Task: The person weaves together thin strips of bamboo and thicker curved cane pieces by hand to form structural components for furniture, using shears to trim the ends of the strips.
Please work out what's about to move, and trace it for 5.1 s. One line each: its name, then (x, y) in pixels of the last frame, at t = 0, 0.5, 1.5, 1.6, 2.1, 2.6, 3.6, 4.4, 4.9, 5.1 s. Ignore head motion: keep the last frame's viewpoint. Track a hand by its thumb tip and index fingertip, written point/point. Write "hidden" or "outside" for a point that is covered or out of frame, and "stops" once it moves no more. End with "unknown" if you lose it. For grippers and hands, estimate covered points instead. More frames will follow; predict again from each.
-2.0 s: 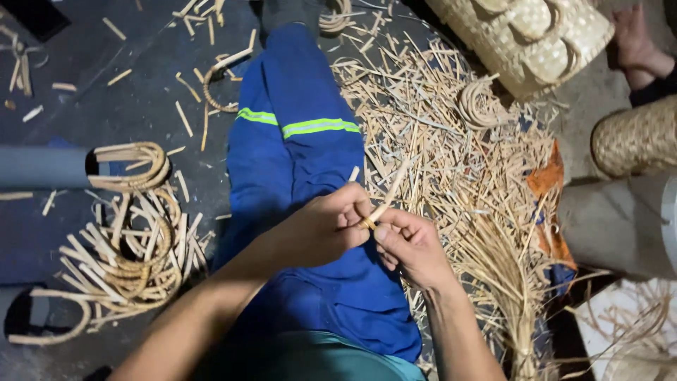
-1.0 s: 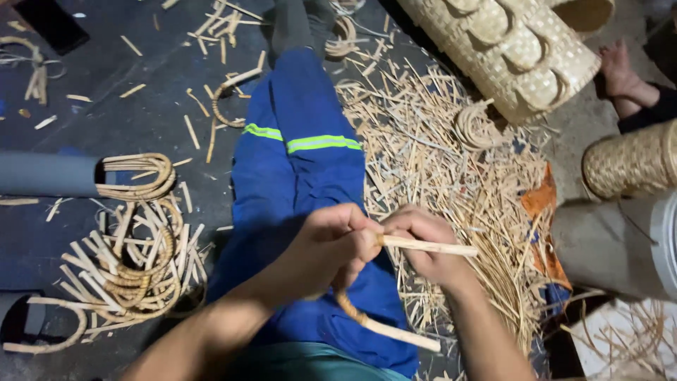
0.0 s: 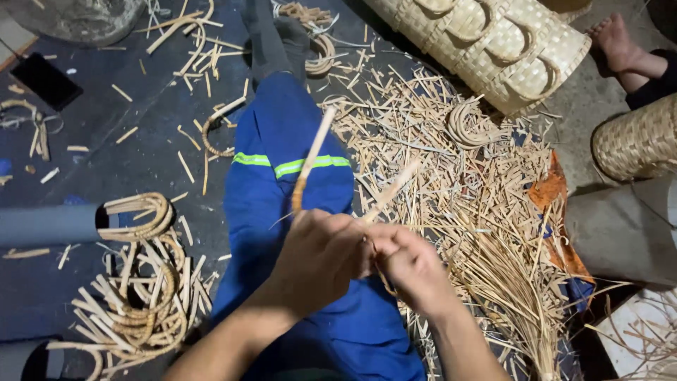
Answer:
U-shaped cane piece: (323, 238) (323, 233) (340, 280) (338, 287) (326, 253) (263, 204) (284, 224) (300, 225) (289, 219) (292, 221)
short thin bamboo strip: (379, 265) (360, 233) (377, 244) (379, 245) (385, 253) (371, 228) (357, 220) (349, 242) (352, 238) (359, 216)
left hand: (354, 247)/(362, 225) (346, 237)/(350, 225) (363, 245)/(363, 251) (369, 252)/(363, 263) (350, 267)/(364, 246) (297, 197)/(299, 186) (319, 224)/(332, 208) (319, 215)/(322, 195) (310, 207)/(314, 186) (314, 209)/(319, 187)
right hand: (380, 257)/(368, 251) (374, 239)/(367, 234) (379, 243)/(378, 234) (380, 239)/(381, 228) (394, 263)/(389, 241) (479, 278)/(472, 265) (383, 231)/(374, 224) (376, 267)/(380, 266) (386, 272)/(375, 259) (382, 241)/(386, 229)

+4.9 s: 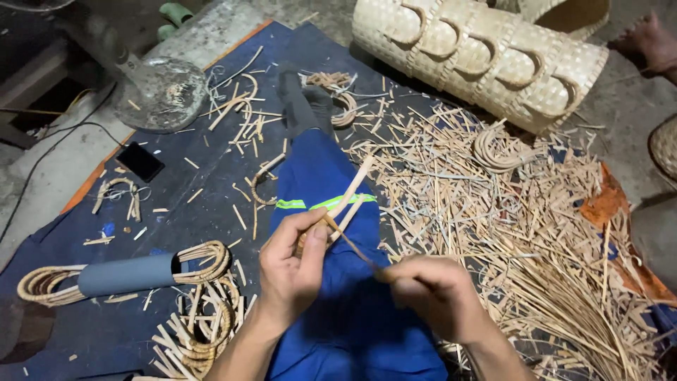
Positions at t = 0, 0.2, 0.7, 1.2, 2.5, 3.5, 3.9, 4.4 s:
U-shaped cane piece: (304, 241) (302, 239) (283, 180) (261, 110) (287, 224) (271, 215) (305, 231) (279, 236)
short thin bamboo strip: (362, 256) (371, 238) (372, 187) (374, 125) (374, 233) (366, 229) (338, 222) (350, 235)
left hand: (321, 229)/(322, 213) (319, 229)/(321, 210) (282, 53)/(291, 35) (291, 103)/(293, 98) (290, 200)/(295, 183) (284, 209)/(286, 190) (305, 236)/(308, 217) (304, 230)/(306, 211)
right hand: (396, 286)/(385, 273) (394, 259)/(398, 248) (465, 186)/(464, 186) (472, 180)/(471, 176) (440, 274)/(439, 261) (430, 288)/(392, 243) (349, 239)/(337, 228) (370, 245)/(371, 248)

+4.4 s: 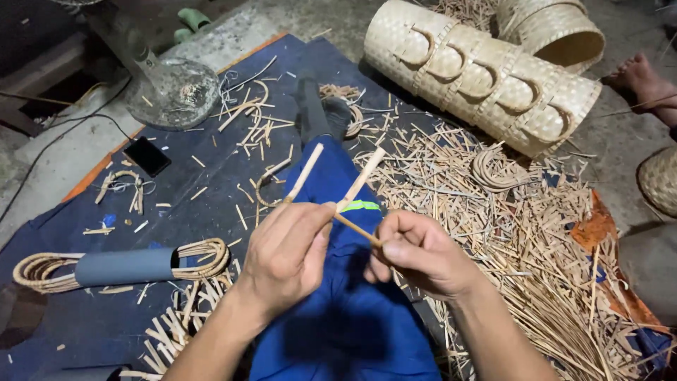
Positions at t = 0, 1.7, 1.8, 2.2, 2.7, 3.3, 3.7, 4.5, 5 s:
U-shaped cane piece: (301, 228) hidden hidden hidden (340, 277) (356, 296) (362, 298) (369, 309) (370, 301)
short thin bamboo strip: (365, 235) hidden hidden (407, 248) (393, 195) (393, 225) (395, 232) (400, 244) (398, 267)
long thin bamboo strip: hidden (380, 208) (382, 216) (388, 211) (397, 205) (407, 197) (411, 207) (424, 203) (455, 209)
right hand: (385, 246)/(384, 249) (589, 260)/(591, 271) (601, 275)/(599, 280) (653, 304)/(663, 297) (607, 238)/(612, 233) (393, 258)/(400, 259) (399, 259)/(408, 263) (406, 284)/(409, 278) (434, 239)/(435, 242)

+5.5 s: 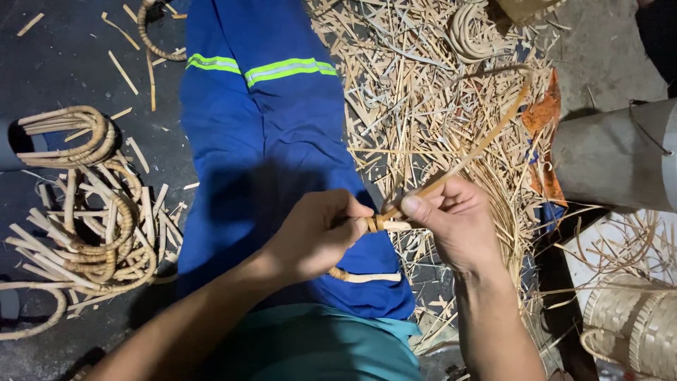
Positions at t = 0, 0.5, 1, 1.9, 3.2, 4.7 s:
U-shaped cane piece: (336, 246) (337, 245) (286, 232) (332, 213) (276, 203) (282, 250)
long thin bamboo strip: (495, 129) (418, 137) (371, 65) (407, 82) (216, 356) (259, 370)
left hand: (362, 224)/(369, 225) (363, 221)/(363, 225) (300, 228)/(303, 215) (346, 205)/(336, 207) (305, 191)/(303, 198) (298, 243)/(297, 243)
right hand: (408, 202)/(412, 202) (380, 216)/(383, 217) (327, 216)/(321, 200) (332, 234)/(319, 238) outside (321, 224)/(326, 238)

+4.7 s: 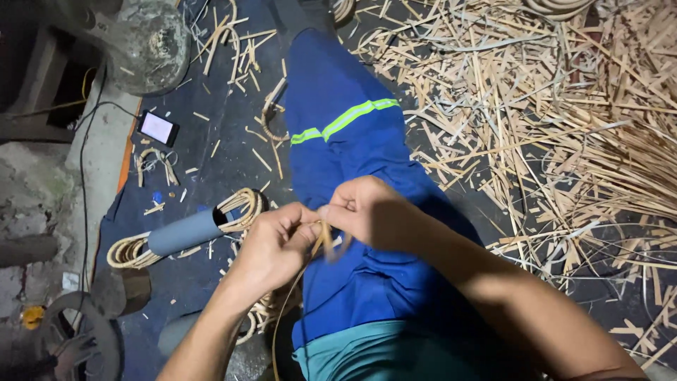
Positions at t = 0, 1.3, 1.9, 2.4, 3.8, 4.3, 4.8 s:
U-shaped cane piece: (305, 235) (298, 241) (327, 243) (320, 236) (327, 244) (317, 227) (307, 258)
short thin bamboo strip: hidden (338, 197) (360, 207) (343, 204) (339, 213) (336, 199) (329, 191)
long thin bamboo strip: (280, 312) (288, 349) (294, 340) (302, 328) (293, 315) (285, 322) (276, 330)
left hand: (316, 229)/(323, 229) (315, 248)/(323, 230) (347, 246)/(347, 218) (325, 239)/(330, 220) (335, 259)/(331, 239) (317, 228)/(323, 212) (297, 223)/(315, 227)
right hand: (323, 212)/(342, 223) (338, 224)/(355, 241) (363, 236)/(377, 249) (348, 238)/(342, 240) (350, 247)/(360, 248) (343, 229)/(353, 230) (337, 223)/(327, 218)

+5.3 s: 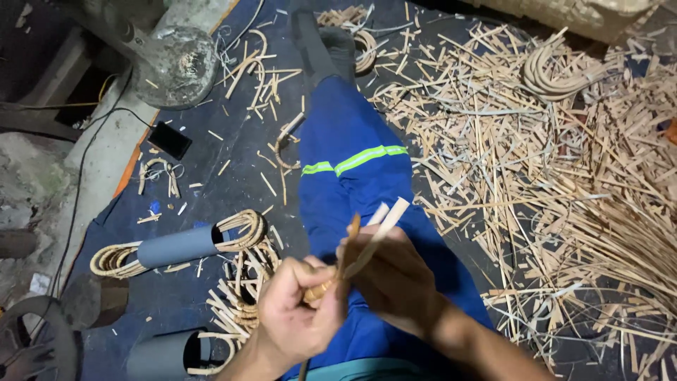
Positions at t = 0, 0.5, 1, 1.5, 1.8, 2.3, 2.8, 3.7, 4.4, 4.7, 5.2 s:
U-shaped cane piece: (320, 290) (320, 267) (383, 242) (377, 286) (392, 291) (361, 257) (400, 238) (421, 286) (424, 306) (423, 309) (402, 294)
short thin bamboo strip: (352, 228) (327, 190) (345, 179) (333, 253) (353, 242) (330, 237) (360, 234) hidden hidden hidden hidden
long thin bamboo strip: (305, 365) (331, 315) (355, 269) (372, 247) (381, 236) (394, 220) (566, 213) (533, 204) (572, 208) (571, 217) (574, 220)
left hand: (341, 283)/(325, 284) (343, 259)/(327, 260) (335, 268)/(338, 245) (345, 319)/(352, 301) (356, 311)/(368, 300) (302, 293)/(321, 273) (356, 273)/(370, 257) (378, 317)/(389, 306) (379, 333)/(394, 325) (377, 330)/(389, 325) (378, 300)/(389, 298)
right hand: (348, 265)/(346, 253) (360, 268)/(344, 265) (394, 225)/(385, 223) (361, 315)/(366, 306) (372, 314)/(378, 309) (431, 219)/(450, 240) (402, 292)/(409, 277) (409, 312)/(424, 305) (415, 332)/(435, 319) (441, 329)/(469, 322) (402, 306)/(418, 301)

